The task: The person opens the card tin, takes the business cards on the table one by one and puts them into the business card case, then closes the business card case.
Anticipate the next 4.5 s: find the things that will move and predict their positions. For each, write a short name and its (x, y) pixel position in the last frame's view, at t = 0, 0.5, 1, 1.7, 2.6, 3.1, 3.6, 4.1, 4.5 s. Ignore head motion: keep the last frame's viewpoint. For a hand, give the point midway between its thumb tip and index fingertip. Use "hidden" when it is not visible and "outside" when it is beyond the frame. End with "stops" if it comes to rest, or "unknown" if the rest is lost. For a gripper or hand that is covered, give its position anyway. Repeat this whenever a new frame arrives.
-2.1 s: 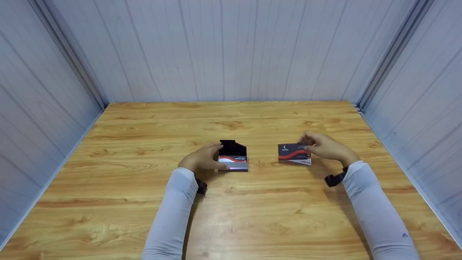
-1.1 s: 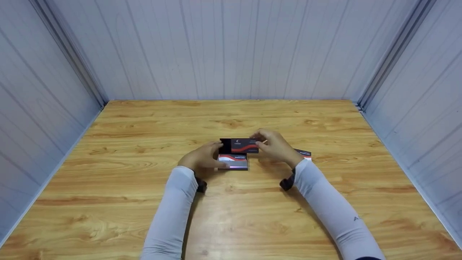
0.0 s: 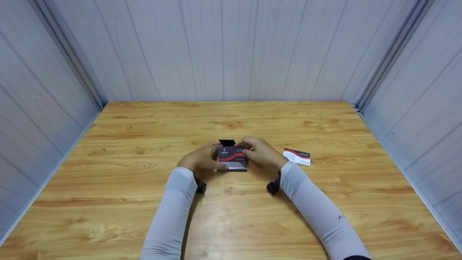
right hand: (236, 148) (237, 150) (237, 156) (237, 155) (275, 141) (290, 147) (298, 156) (298, 153) (299, 149)

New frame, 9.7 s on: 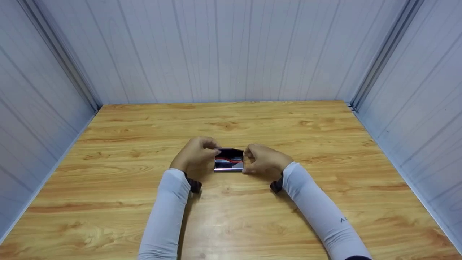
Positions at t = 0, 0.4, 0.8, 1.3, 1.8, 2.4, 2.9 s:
left hand: (218, 151) (218, 159) (218, 164) stops

